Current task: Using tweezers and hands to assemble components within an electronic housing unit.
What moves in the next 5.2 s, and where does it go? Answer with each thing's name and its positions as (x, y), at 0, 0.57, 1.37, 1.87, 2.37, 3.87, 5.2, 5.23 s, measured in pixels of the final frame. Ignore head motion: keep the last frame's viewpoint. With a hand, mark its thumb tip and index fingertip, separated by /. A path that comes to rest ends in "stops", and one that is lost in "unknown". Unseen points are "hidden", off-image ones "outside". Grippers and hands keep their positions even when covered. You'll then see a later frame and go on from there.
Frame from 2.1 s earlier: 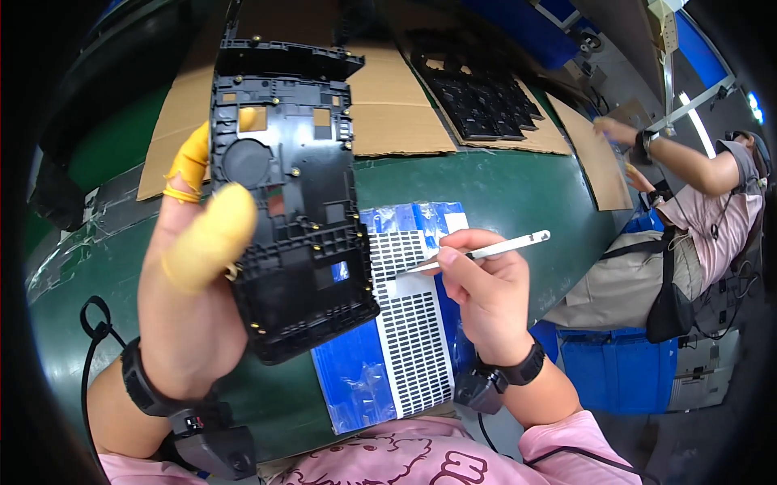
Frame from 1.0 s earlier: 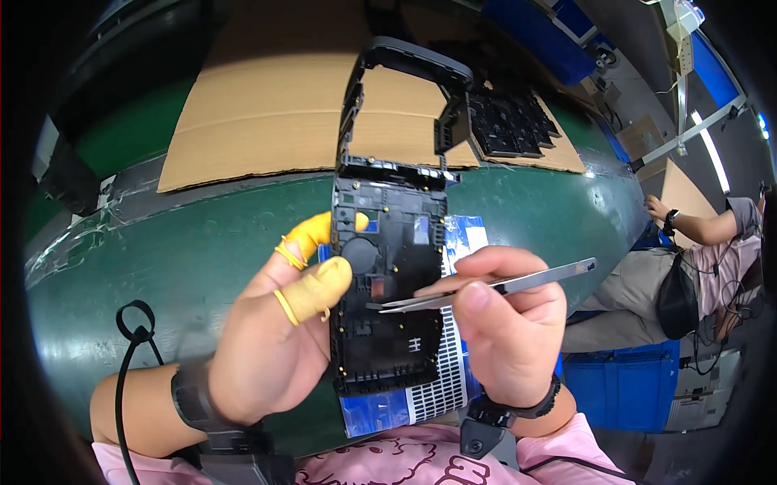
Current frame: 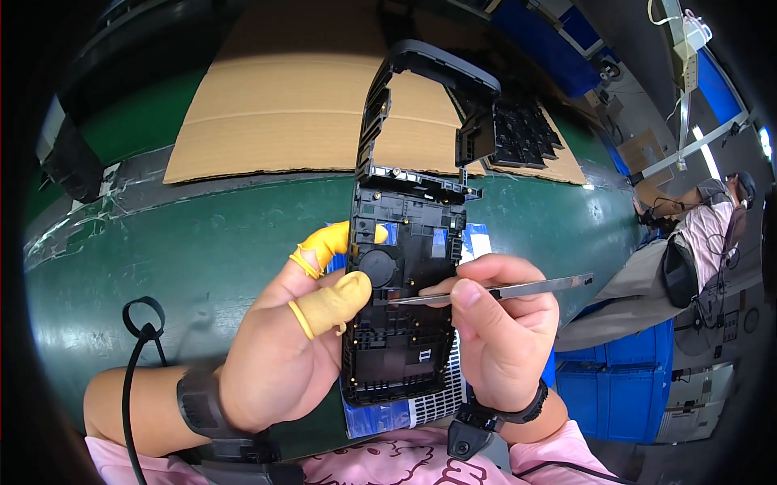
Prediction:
metal tweezers: (492, 292) (554, 290) hidden hidden hidden (548, 313) (525, 304) (530, 304)
black plastic housing: (410, 242) (318, 128) hidden hidden hidden hidden hidden hidden
black plastic housing: (515, 136) (515, 136) (515, 136) (515, 136) (515, 136) (389, 147) (392, 238) (393, 239)
left hand: (371, 281)/(381, 232) (277, 138)/(285, 106) unknown
right hand: (464, 291)/(464, 263) (539, 289)/(538, 263) unknown

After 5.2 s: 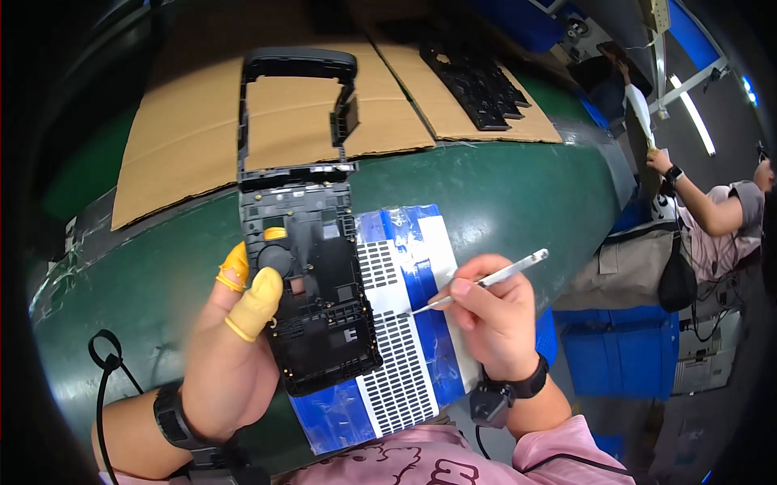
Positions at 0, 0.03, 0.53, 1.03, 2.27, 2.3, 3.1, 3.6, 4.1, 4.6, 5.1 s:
metal tweezers: (482, 283) (484, 284) (423, 334) (418, 336) (471, 280) (471, 280) (435, 304) (434, 301) (435, 299) (439, 332) (530, 310)
black plastic housing: (306, 236) (308, 237) (329, 242) (328, 241) (314, 215) (315, 217) (351, 237) (353, 238) (353, 236) (337, 239) (202, 105)
left hand: (269, 271)/(286, 236) (269, 271)/(286, 237) (275, 288)/(299, 251) (272, 290)/(297, 246) (285, 330)/(289, 213) (287, 337)/(291, 214) (315, 381)/(326, 252) (319, 382)/(325, 255) (319, 383)/(326, 251) (324, 371)/(324, 253) (175, 126)/(188, 99)
right hand: (450, 284)/(454, 275) (454, 289)/(457, 278) (394, 342)/(395, 323) (388, 340)/(390, 324) (441, 283)/(442, 265) (441, 283)/(441, 265) (409, 308)/(409, 272) (411, 305)/(410, 272) (411, 302)/(410, 269) (441, 339)/(426, 302) (538, 308)/(534, 274)

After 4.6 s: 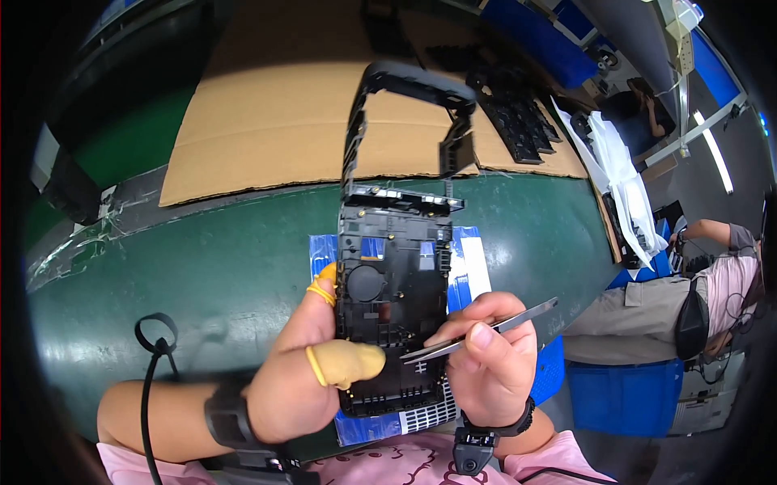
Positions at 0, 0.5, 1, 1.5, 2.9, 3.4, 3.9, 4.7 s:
metal tweezers: (483, 335) (552, 325) (571, 302) (560, 302) (492, 267) (502, 296) (476, 328) (478, 325)
black plastic housing: (396, 249) (268, 100) hidden hidden hidden hidden hidden hidden
black plastic housing: (384, 30) (384, 30) (384, 30) (392, 37) (340, 204) (380, 234) (390, 250) (390, 250)
left hand: (390, 359)/(391, 260) (245, 118)/(259, 94) (181, 69)/(180, 47) (395, 67)/(387, 64) (298, 232)/(305, 182) (355, 265)/(350, 219) (372, 298)/(360, 236) (381, 358)/(354, 235)
right hand: (485, 340)/(474, 309) (559, 323)/(557, 296) (568, 299)/(567, 282) (550, 301)/(547, 288) (457, 269)/(455, 263) (479, 300)/(474, 282) (438, 337)/(435, 308) (442, 333)/(437, 307)

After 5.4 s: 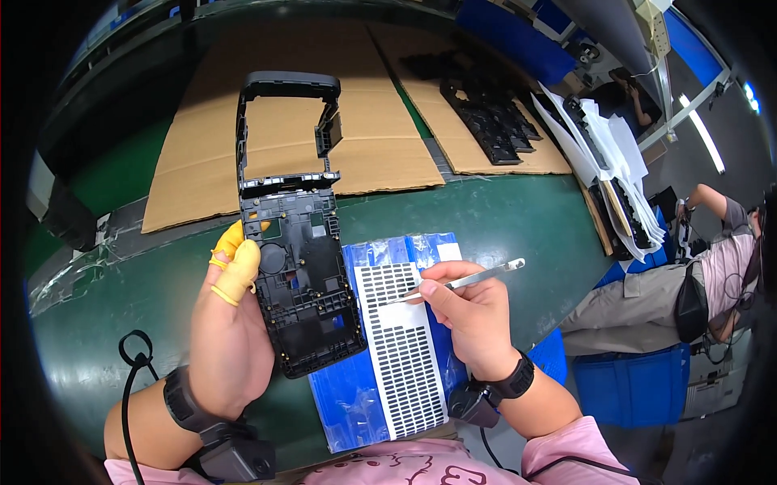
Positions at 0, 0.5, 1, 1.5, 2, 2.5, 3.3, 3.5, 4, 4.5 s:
metal tweezers: (461, 283) (452, 311) (434, 320) (433, 321) (435, 318) (436, 317) (530, 315) (498, 327) (529, 336) (555, 344)
black plastic housing: (297, 233) (329, 266) (330, 272) (331, 279) hidden hidden (343, 247) hidden hidden hidden
large brown cardboard sheet: (291, 127) (291, 127) (291, 127) (291, 127) (291, 127) (291, 127) (291, 127) (291, 127) (276, 114) (291, 111)
left hand: (249, 240)/(272, 215) (279, 275)/(309, 253) unknown
right hand: (428, 285)/(424, 275) (429, 314)/(424, 285) (404, 326)/(397, 297) (397, 323)/(395, 296) (399, 319)/(397, 294) (399, 316)/(400, 294) (500, 307)/(496, 283) (470, 325)/(462, 310) (507, 338)/(499, 320) (540, 343)/(534, 332)

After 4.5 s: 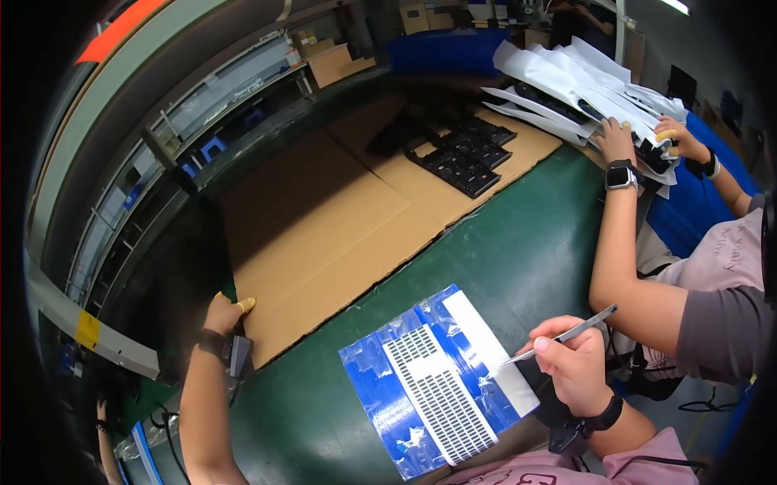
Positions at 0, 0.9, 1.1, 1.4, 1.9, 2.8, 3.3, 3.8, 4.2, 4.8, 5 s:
metal tweezers: (559, 338) (550, 353) (541, 356) (515, 336) (475, 332) (420, 392) (422, 395) (423, 393) (459, 344) (462, 345) (441, 373)
black plastic housing: (455, 169) (454, 163) (433, 163) (405, 286) (333, 353) (343, 362) (340, 370) (352, 362) (306, 358) (329, 369) (337, 374)
large brown cardboard sheet: (316, 236) (300, 290) stops
left hand: (251, 303)/(237, 308) (445, 173)/(425, 169) (399, 170)/(402, 171) (322, 307)/(320, 263) (290, 353)/(298, 333) (325, 366)/(353, 349) (329, 375)/(344, 349) (368, 416)/(348, 349) (317, 392)/(301, 330) (310, 360)/(348, 350) (319, 365)/(351, 353)
right hand: (539, 343)/(535, 335) (525, 363)/(516, 352) (513, 368)/(505, 358) (481, 349)/(480, 346) (447, 348)/(446, 341) (397, 412)/(391, 394) (402, 406)/(403, 391) (401, 406)/(396, 387) (443, 350)/(442, 336) (447, 352)/(444, 338) (423, 382)/(418, 363)

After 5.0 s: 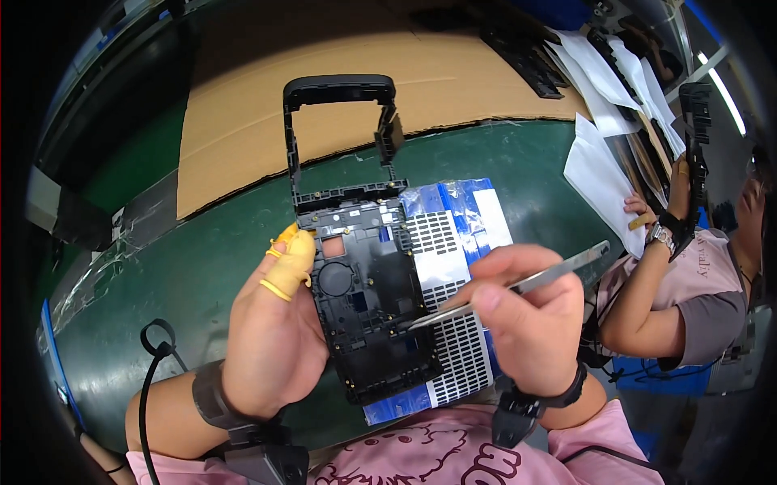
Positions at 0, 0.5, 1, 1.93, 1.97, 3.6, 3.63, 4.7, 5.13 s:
metal tweezers: (510, 290) (473, 301) (477, 299) (484, 296) (487, 294) (515, 255) (507, 257) (453, 336) (434, 337)
black plastic housing: (357, 251) (370, 263) (372, 259) (371, 255) (370, 255) hidden hidden hidden hidden
black plastic housing: hidden hidden (428, 84) (428, 84) (428, 84) (390, 227) (366, 249) (263, 272) (275, 275)
left hand: (295, 230)/(348, 225) (312, 253)/(349, 238) (313, 254)/(347, 234) (310, 248)/(353, 237) (313, 251)/(349, 234) (231, 200)/(272, 175) (209, 233)/(250, 198) (256, 285)/(282, 226) (262, 290)/(290, 230)
right hand: (476, 298)/(472, 266) (433, 306)/(433, 275) unknown

